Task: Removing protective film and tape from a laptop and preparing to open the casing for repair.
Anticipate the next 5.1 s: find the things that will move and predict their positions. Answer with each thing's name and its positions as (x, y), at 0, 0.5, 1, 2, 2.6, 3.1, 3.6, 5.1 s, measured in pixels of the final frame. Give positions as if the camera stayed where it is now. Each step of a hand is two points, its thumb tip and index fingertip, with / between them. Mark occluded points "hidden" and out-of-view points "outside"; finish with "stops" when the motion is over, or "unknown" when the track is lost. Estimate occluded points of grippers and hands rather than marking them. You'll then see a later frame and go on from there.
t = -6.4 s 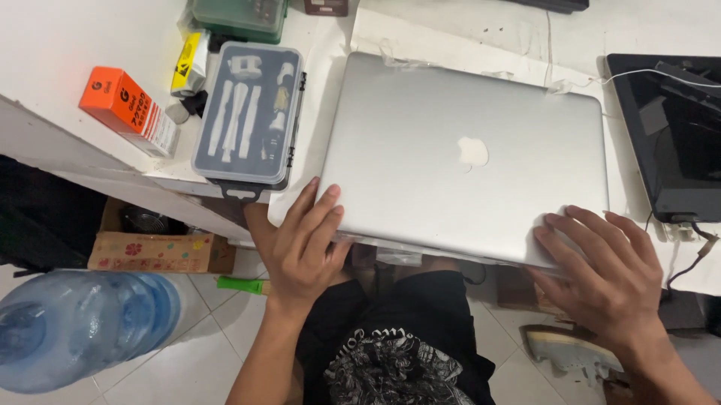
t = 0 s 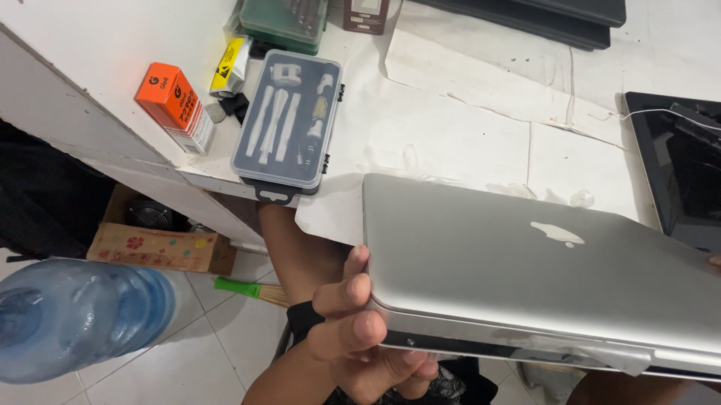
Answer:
silver MacBook laptop: (541, 270) (590, 158) (549, 98) (553, 219) (537, 250) (524, 263) (504, 250) (500, 182)
silver laptop bottom cover: hidden (586, 175) (548, 98) (545, 218) (515, 246) (503, 259) (487, 247) (493, 180)
left hand: (411, 370)/(425, 357) (465, 157)/(460, 132) outside (546, 20)/(534, 9) (472, 346)/(429, 348) (490, 338)/(462, 285) (415, 288)/(376, 217) (495, 105)/(425, 113)

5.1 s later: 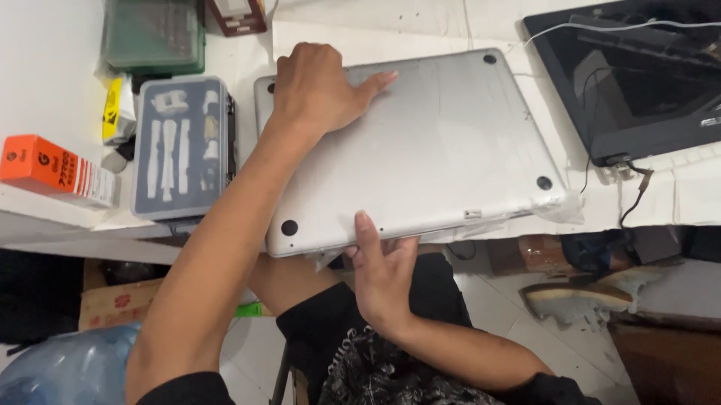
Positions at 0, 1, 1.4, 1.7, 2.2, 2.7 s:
silver laptop bottom cover: (411, 150) (396, 141) (398, 140) (398, 140) (396, 132) (397, 104)
left hand: (395, 74)/(330, 102) (464, 224)/(474, 220) (480, 212)/(463, 222) (471, 232)/(459, 229) (483, 181)/(480, 198) (546, 127)/(529, 121)
right hand: (364, 218)/(382, 208) (543, 258)/(573, 251) (536, 195)/(533, 201) (534, 192)/(540, 199) (555, 172)/(561, 169) (634, 88)/(636, 98)

